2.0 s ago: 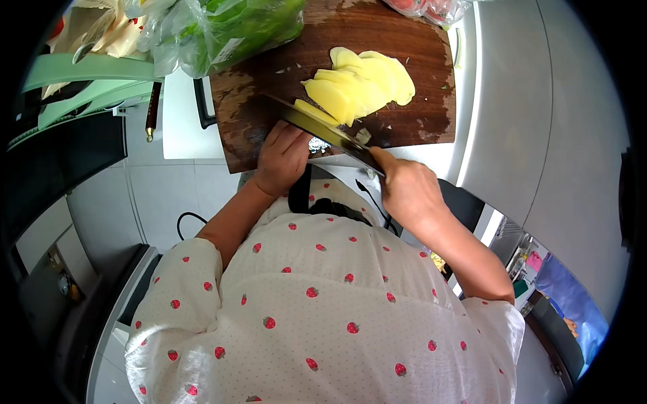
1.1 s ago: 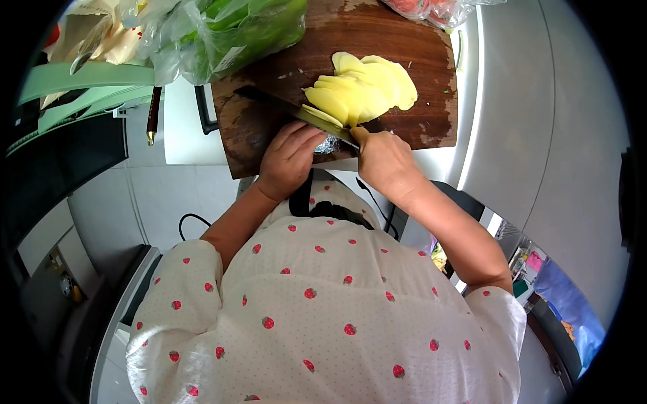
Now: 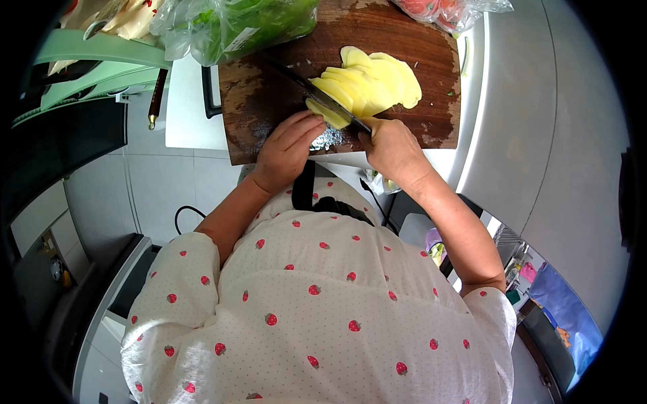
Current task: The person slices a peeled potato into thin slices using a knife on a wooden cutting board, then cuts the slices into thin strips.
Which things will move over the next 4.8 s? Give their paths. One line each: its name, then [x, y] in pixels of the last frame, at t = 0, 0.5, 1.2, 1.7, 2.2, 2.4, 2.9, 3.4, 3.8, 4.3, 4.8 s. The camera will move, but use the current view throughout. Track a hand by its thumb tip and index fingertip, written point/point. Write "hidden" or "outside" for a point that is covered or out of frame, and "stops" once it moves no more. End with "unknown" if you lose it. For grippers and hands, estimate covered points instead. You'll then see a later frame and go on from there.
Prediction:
steel cleaver with dark handle: [317, 95] [318, 95] [346, 118] [359, 135] [349, 130] [347, 130] [304, 103] [363, 70] [449, 78] [441, 87] [452, 85]
peeled, sliced yellow potato: [362, 87] [361, 87] [360, 87] [362, 87] [361, 87] [362, 87] [365, 87] [370, 92] [377, 87] [393, 86] [402, 92]
left hand: [305, 138]/[321, 124] [309, 137]/[322, 122] [311, 136]/[323, 121] [311, 134]/[323, 121] [309, 135]/[322, 122] [310, 134]/[323, 121] [305, 136]/[320, 122] [317, 117]/[330, 99] [363, 123]/[362, 56] [370, 117]/[387, 61] [415, 86]/[404, 46]
right hand: [371, 140]/[364, 134] [372, 140]/[363, 134] [399, 173]/[396, 157] [410, 186]/[407, 170] [397, 176]/[388, 163] [394, 168]/[384, 152] [369, 152]/[361, 143] [394, 139]/[395, 133] [437, 136]/[431, 142] [450, 151]/[450, 144] [446, 144]/[443, 147]

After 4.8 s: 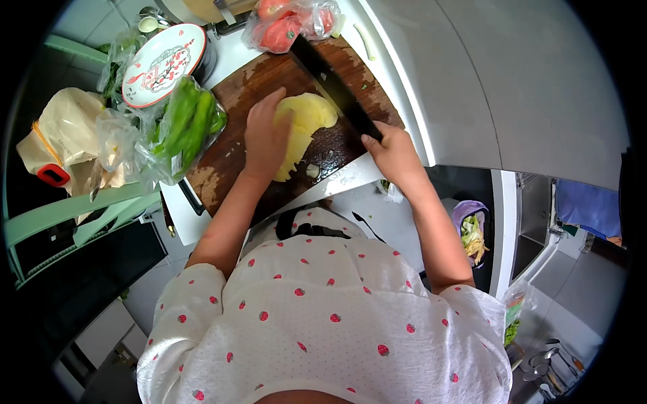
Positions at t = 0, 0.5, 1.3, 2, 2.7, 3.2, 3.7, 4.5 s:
steel cleaver with dark handle: [335, 87] [334, 97] [344, 96] [335, 101] [303, 107] [314, 111] [311, 110] [318, 115]
peeled, sliced yellow potato: [299, 125] [281, 108] [301, 124] [298, 123] [291, 131] stops
left hand: [301, 115]/[280, 89] [241, 102]/[304, 92] [311, 142]/[296, 95] [306, 138]/[309, 118] [312, 134]/[313, 118] stops
right hand: [364, 137]/[367, 141] [361, 141]/[369, 152] [367, 138]/[371, 134] [372, 136]/[364, 119] [360, 132]/[343, 112] [375, 135]/[355, 115] [374, 134]/[355, 116] [379, 136]/[363, 122]

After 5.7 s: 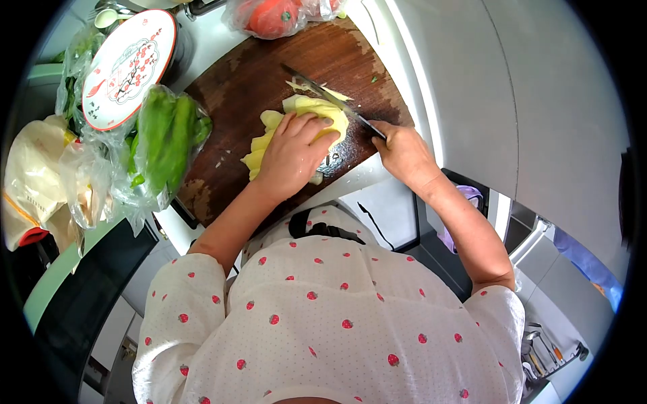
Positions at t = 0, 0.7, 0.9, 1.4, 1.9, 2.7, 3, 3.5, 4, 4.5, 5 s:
steel cleaver with dark handle: [330, 98] [317, 111] [330, 102] [323, 104] [328, 113] [332, 105] [336, 113] [323, 118] stops
left hand: [324, 152]/[336, 133] [323, 144]/[331, 123] [323, 144]/[331, 120] [323, 146]/[328, 122] [322, 147]/[328, 125] [322, 148]/[317, 122] [323, 148]/[324, 129] stops
right hand: [377, 139]/[370, 125] [391, 146]/[371, 121] [388, 138]/[372, 116] [391, 145]/[374, 122] [394, 151]/[377, 128] [388, 144]/[378, 128] [396, 150]/[385, 134] [393, 154]/[377, 131] [393, 153]/[376, 131] [387, 148]/[372, 133] [392, 149]/[376, 137]

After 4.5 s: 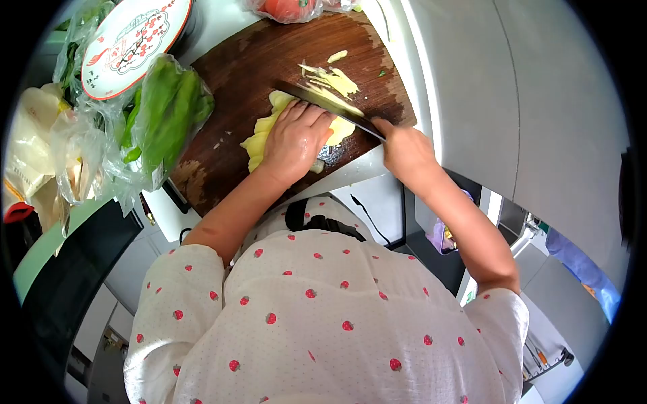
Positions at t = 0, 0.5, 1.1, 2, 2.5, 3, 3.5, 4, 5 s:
steel cleaver with dark handle: [327, 105] [328, 106] [321, 103] [322, 106] [322, 106] [334, 112] [336, 113] [341, 118] [319, 108]
right hand: [391, 140]/[376, 125] [396, 141]/[380, 129] [380, 134]/[370, 121] [388, 143]/[379, 131] [386, 147]/[377, 135] [393, 148]/[382, 139] [395, 154]/[385, 144] [399, 164]/[389, 146] [373, 145]/[366, 130]

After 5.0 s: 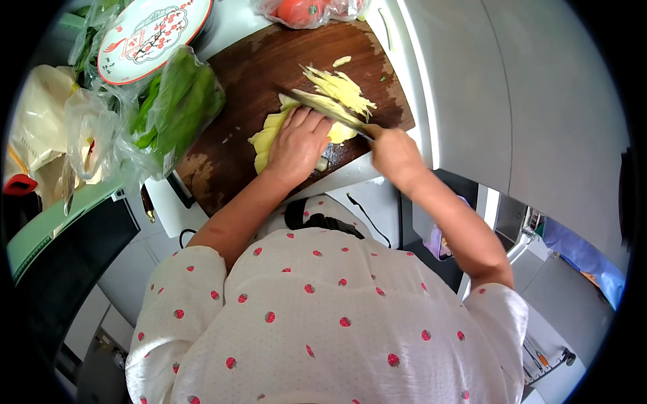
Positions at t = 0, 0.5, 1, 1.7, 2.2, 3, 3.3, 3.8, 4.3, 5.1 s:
steel cleaver with dark handle: [323, 109] [340, 115] [345, 119] [331, 100] [325, 98] [325, 98] [337, 120] [353, 72] [378, 88] [343, 119]
left hand: [325, 140]/[331, 120] [326, 139]/[332, 118] [321, 141]/[325, 122] [319, 138]/[322, 123] [321, 141]/[326, 118] [316, 137]/[317, 120] [314, 138]/[316, 119] [316, 124]/[290, 88] [342, 146]/[324, 103] [305, 154]/[311, 141]
right hand: [374, 144]/[367, 131] [391, 156]/[382, 148] [389, 160]/[384, 147] [376, 143]/[372, 136] [364, 138]/[364, 134] [364, 138]/[361, 131] [387, 162]/[381, 153] [374, 126]/[376, 123] [392, 141]/[395, 140] [379, 167]/[376, 155]

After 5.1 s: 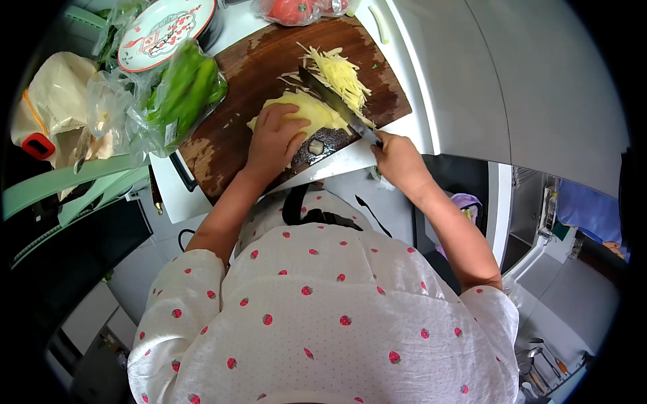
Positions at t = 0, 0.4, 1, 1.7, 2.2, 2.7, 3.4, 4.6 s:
steel cleaver with dark handle: [337, 103] [334, 109] [348, 97] [335, 107] [333, 97] [318, 96] [336, 107] [322, 91]
left hand: [301, 136]/[304, 122] [307, 130]/[314, 117] [312, 127]/[320, 109] [314, 125]/[322, 108] [315, 125]/[323, 108] [313, 130]/[321, 111] [311, 126]/[316, 109] [311, 123]/[316, 109]
right hand: [375, 147]/[373, 137] [379, 152]/[374, 135] [388, 149]/[385, 137] [391, 152]/[381, 136] [372, 136]/[366, 123] [358, 126]/[351, 115] [381, 146]/[377, 133] [365, 129]/[362, 120]

